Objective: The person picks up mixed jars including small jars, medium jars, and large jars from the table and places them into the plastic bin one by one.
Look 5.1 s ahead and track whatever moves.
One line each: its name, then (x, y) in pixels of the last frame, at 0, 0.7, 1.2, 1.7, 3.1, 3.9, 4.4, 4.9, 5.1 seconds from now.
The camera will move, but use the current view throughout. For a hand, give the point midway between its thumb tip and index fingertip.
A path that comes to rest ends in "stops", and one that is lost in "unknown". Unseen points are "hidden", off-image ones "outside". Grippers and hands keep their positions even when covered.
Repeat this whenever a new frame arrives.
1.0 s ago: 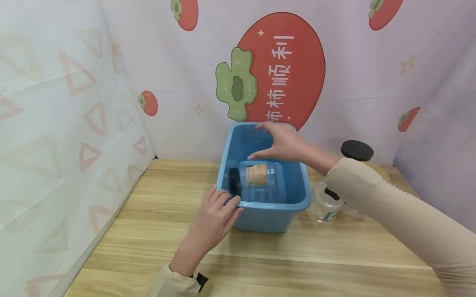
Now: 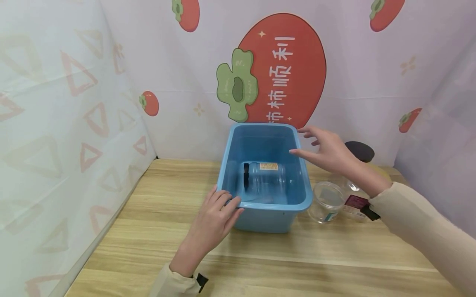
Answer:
right hand: (296, 141) (316, 152) (328, 160) (335, 164) (355, 168) (364, 171) (365, 175) stops

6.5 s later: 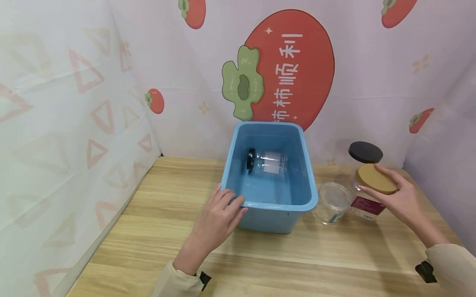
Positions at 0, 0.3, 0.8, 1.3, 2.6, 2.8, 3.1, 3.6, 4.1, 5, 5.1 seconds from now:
clear jar with gold lid and purple label: (370, 194) (370, 194) (373, 194) (378, 194) (381, 196) (383, 194) (384, 192) (385, 189) (386, 186) (385, 180) (384, 178)
right hand: (373, 176) (373, 176) (375, 174) (375, 174) (373, 173) (373, 172) (373, 169) (373, 167) (373, 164) (371, 159) (370, 157)

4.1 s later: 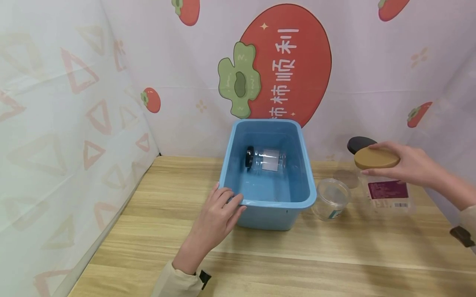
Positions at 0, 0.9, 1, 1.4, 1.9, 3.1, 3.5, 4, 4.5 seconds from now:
clear jar with gold lid and purple label: (385, 181) (383, 175) (383, 174) (380, 170) (376, 166) (363, 158) (359, 155) (354, 151) (349, 148)
right hand: (371, 160) (369, 154) (369, 153) (366, 149) (361, 145) (345, 138) (341, 136) (335, 132) (327, 128)

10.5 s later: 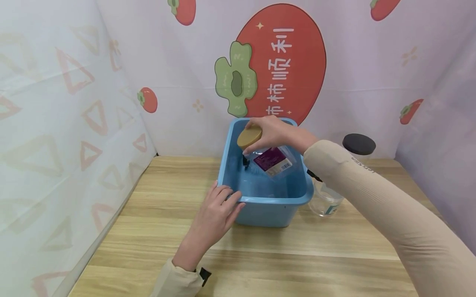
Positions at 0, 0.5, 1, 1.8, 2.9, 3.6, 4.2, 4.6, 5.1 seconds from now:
clear jar with gold lid and purple label: (267, 153) (267, 154) (265, 180) stops
right hand: (246, 140) (246, 142) (250, 138) (268, 135) (295, 141) (314, 151) (321, 162) (323, 168) (325, 175)

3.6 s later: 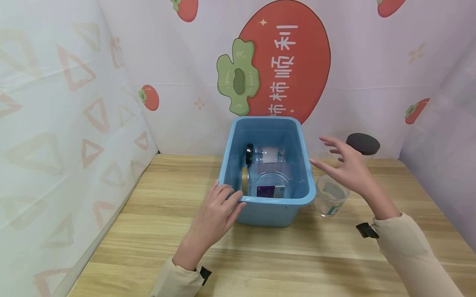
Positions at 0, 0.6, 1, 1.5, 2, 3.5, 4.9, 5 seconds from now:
right hand: (318, 151) (324, 162) (326, 168) (328, 175) (328, 180) (326, 186) stops

